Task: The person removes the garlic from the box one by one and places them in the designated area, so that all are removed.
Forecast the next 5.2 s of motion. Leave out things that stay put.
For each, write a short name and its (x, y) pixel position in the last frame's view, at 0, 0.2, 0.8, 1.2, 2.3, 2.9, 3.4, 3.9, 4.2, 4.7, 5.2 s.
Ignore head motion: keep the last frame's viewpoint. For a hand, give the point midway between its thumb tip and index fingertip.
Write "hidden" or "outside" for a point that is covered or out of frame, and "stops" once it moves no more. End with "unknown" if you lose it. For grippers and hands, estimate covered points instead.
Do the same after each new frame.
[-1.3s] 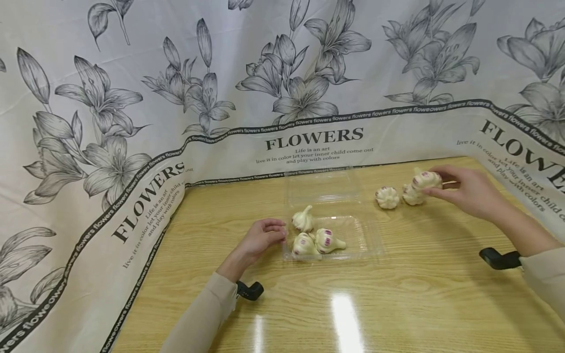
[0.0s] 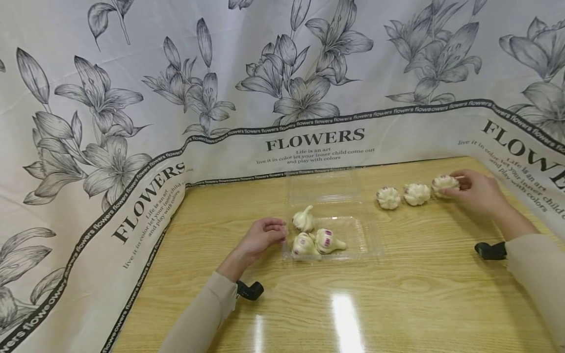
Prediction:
right hand: (451, 182) (452, 183) (451, 185) (453, 184) (425, 182) (381, 203) (359, 219) (346, 231) (337, 234) stops

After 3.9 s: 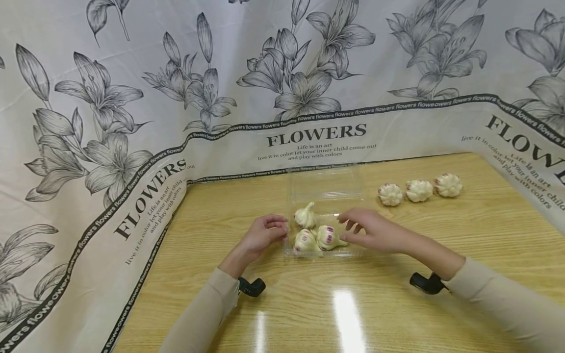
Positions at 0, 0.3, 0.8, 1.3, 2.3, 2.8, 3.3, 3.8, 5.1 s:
white garlic bulb with purple marks: (328, 237) (328, 237) (331, 233) (334, 232) (340, 228) (344, 230) (342, 228) (350, 219) (387, 213)
right hand: (347, 228) (338, 231) (340, 228) (339, 231) (343, 223) (348, 227) (348, 226) (357, 219) (392, 210)

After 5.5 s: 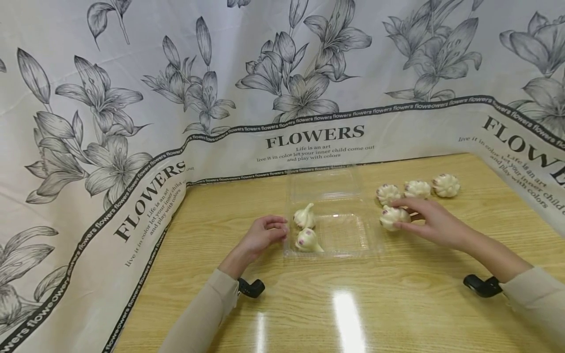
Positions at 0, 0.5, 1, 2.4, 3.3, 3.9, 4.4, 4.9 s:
white garlic bulb with purple marks: (395, 218) (399, 222) (400, 223) (398, 224) (381, 220) (381, 222) (397, 224) (396, 223)
right hand: (400, 215) (404, 217) (404, 221) (405, 222) (392, 218) (386, 218) (401, 220) (402, 220)

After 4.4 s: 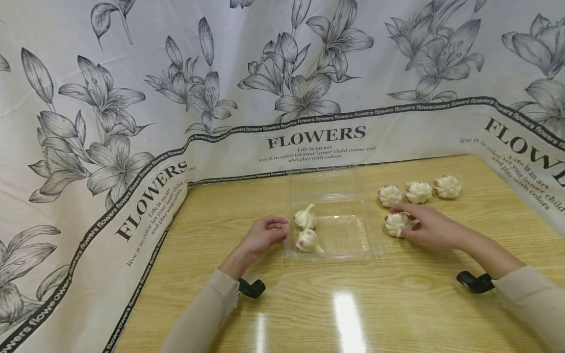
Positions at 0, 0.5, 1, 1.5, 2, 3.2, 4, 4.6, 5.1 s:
white garlic bulb with purple marks: (308, 240) (308, 240) (308, 240) (308, 240) (306, 240) (333, 231) (333, 231) (342, 218) (384, 201)
right hand: (402, 220) (403, 221) (377, 213) (324, 235) (310, 237) (345, 228) (338, 228) (350, 215) (391, 199)

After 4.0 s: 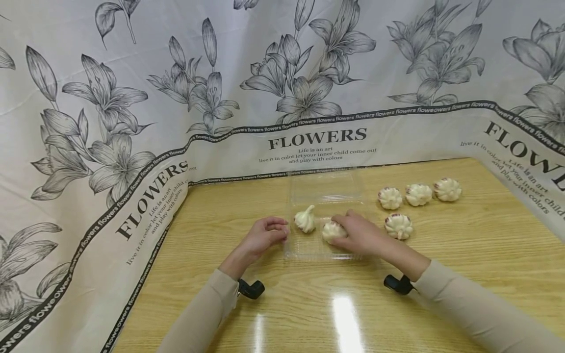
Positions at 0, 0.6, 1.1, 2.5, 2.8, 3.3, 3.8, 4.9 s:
white garlic bulb with purple marks: (334, 232) (342, 219) (385, 202) (430, 220) (431, 219) stops
right hand: (339, 229) (350, 217) (391, 201) (434, 217) (437, 216) (437, 215) (434, 216) (441, 206)

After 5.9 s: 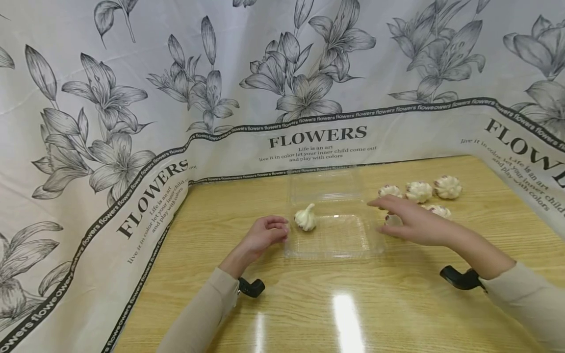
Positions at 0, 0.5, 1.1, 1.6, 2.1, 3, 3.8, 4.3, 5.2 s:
white garlic bulb with purple marks: (305, 220) (305, 220) (305, 220) (305, 217) (305, 216) (316, 224) (324, 218) (328, 216) (320, 221)
right hand: (380, 215) (357, 221) (323, 226) (316, 221) (313, 218) (317, 219) (331, 210) (338, 217) (328, 220)

